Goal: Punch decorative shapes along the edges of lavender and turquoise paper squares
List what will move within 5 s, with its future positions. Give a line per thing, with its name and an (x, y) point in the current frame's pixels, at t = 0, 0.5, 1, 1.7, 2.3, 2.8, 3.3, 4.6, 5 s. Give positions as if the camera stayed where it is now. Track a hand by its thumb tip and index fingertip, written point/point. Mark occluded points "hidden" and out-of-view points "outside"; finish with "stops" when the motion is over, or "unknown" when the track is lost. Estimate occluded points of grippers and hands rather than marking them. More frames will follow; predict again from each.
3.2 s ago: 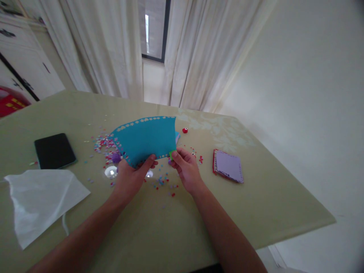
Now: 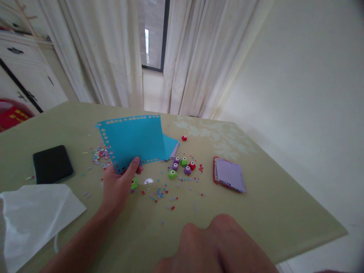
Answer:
turquoise paper square with punched edges: (133, 140) (138, 141) (147, 154) (165, 179) (168, 191) (177, 182) (175, 169) (138, 140) (144, 151)
green craft punch: (134, 184) (134, 184) (134, 184) (134, 184) (134, 184) (134, 184) (134, 184) (162, 169) (163, 171)

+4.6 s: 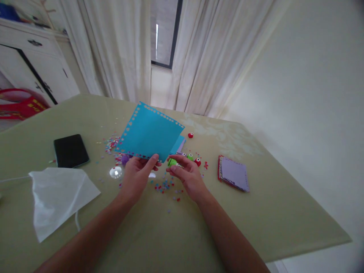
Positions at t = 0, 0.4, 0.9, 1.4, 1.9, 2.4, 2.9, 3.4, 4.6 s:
turquoise paper square with punched edges: (150, 133) (155, 144) (156, 147) (160, 150) (162, 150) (162, 152) (162, 150) (156, 149) (139, 125)
left hand: (160, 155)/(158, 159) (165, 157)/(160, 163) (168, 160)/(163, 167) (169, 163)/(164, 168) (171, 163)/(164, 167) (171, 162)/(165, 167) (171, 162)/(165, 167) (165, 158)/(159, 166) (150, 148)/(147, 153)
right hand: (170, 166)/(170, 158) (166, 170)/(171, 159) (169, 167)/(172, 161) (168, 168)/(172, 174) (168, 168)/(170, 177) (168, 169)/(172, 177) (167, 168)/(176, 177) (166, 173)/(172, 168) (156, 166)/(158, 161)

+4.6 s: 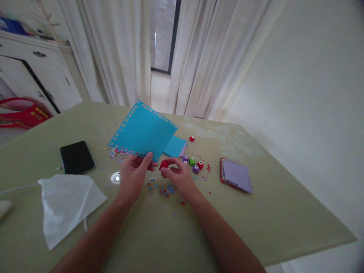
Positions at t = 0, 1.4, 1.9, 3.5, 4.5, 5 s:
turquoise paper square with punched edges: (143, 131) (153, 141) (159, 142) (153, 139) (135, 128) (153, 135)
red craft punch: (164, 165) (173, 162) (170, 165) (177, 163) (174, 173) hidden
purple craft punch: hidden hidden hidden hidden (151, 183) (171, 162)
left hand: (154, 153)/(151, 158) (164, 162)/(161, 170) (165, 162)/(162, 171) (159, 157)/(157, 165) (143, 149)/(143, 162) (153, 156)/(151, 168)
right hand: (160, 170)/(162, 165) (173, 159)/(173, 158) (171, 159)/(172, 166) (166, 161)/(170, 163) (143, 187)/(146, 180) (169, 162)/(167, 159)

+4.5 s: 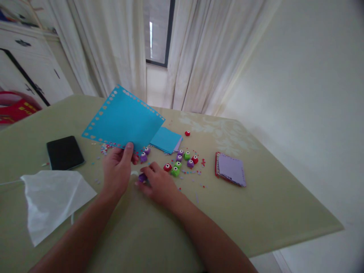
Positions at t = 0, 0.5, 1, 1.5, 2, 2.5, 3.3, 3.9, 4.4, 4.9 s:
turquoise paper square with punched edges: (124, 121) (144, 129) (146, 129) (158, 137) (160, 138) (143, 129) (134, 124) (145, 129) (150, 133) (147, 133)
purple craft punch: (143, 178) (161, 156) (159, 156) (160, 161) (161, 161) (162, 163) hidden hidden (161, 171) (161, 171)
purple craft punch: (143, 158) (143, 158) (143, 158) (143, 158) (143, 158) (143, 158) (143, 158) (166, 154) stops
left hand: (133, 143)/(134, 157) (144, 150)/(142, 163) (145, 150)/(143, 163) (152, 154)/(148, 166) (153, 155)/(150, 167) (143, 149)/(142, 161) (145, 146)/(142, 152) (151, 150)/(143, 153) (155, 153)/(147, 156) (156, 152)/(148, 156)
right hand: (136, 182)/(139, 175) (160, 156)/(159, 153) (158, 157)/(158, 156) (156, 158)/(163, 166) (157, 159)/(166, 166) (151, 166)/(157, 163) (141, 173)/(144, 160) (159, 155)/(163, 151) (158, 157)/(167, 153) (159, 156)/(167, 153)

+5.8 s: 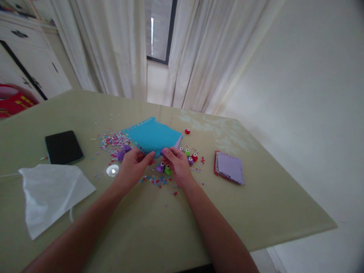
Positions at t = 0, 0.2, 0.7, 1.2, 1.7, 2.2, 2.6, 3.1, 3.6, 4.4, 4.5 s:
turquoise paper square with punched edges: (151, 136) (151, 137) (154, 139) (157, 134) (148, 133) (124, 131) (126, 127) (140, 123) (152, 131) stops
purple craft punch: hidden hidden hidden hidden hidden (145, 147) (152, 152) (161, 158) (167, 156) stops
left hand: (158, 152)/(151, 156) (160, 153)/(154, 155) (161, 153)/(157, 154) (159, 152)/(153, 155) (153, 146)/(146, 147) (131, 142)/(127, 148) (125, 138)/(125, 142) (143, 143)/(138, 151) (154, 152)/(149, 161) stops
right hand: (163, 148)/(165, 153) (165, 148)/(166, 155) (161, 150)/(168, 160) (164, 148)/(167, 159) (164, 151)/(166, 147) (163, 164)/(163, 160) (143, 157)/(142, 145) (154, 161)/(158, 153) (156, 160)/(166, 156) stops

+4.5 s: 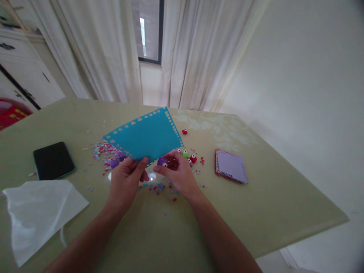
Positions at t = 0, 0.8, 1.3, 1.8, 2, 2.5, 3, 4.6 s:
turquoise paper square with punched edges: (146, 136) (145, 137) (150, 139) (153, 139) (155, 140) (148, 137) (118, 125) (155, 158)
purple craft punch: (163, 162) (164, 161) (165, 161) (163, 162) (163, 163) (162, 161) (167, 171) hidden
red craft punch: (128, 158) (128, 158) (128, 158) (128, 158) (128, 158) (128, 158) hidden (164, 164)
left hand: (149, 158)/(145, 168) (149, 159)/(143, 169) (153, 160)/(149, 168) (154, 161)/(151, 166) (154, 162)/(152, 166) (151, 160)/(147, 167) (124, 147)/(125, 157) (142, 166)/(144, 158)
right hand: (149, 167)/(162, 160) (150, 167)/(165, 161) (163, 158)/(168, 165) (161, 157)/(166, 166) (161, 157)/(166, 166) (164, 154)/(167, 161) (167, 159)/(166, 154) (160, 170)/(161, 160)

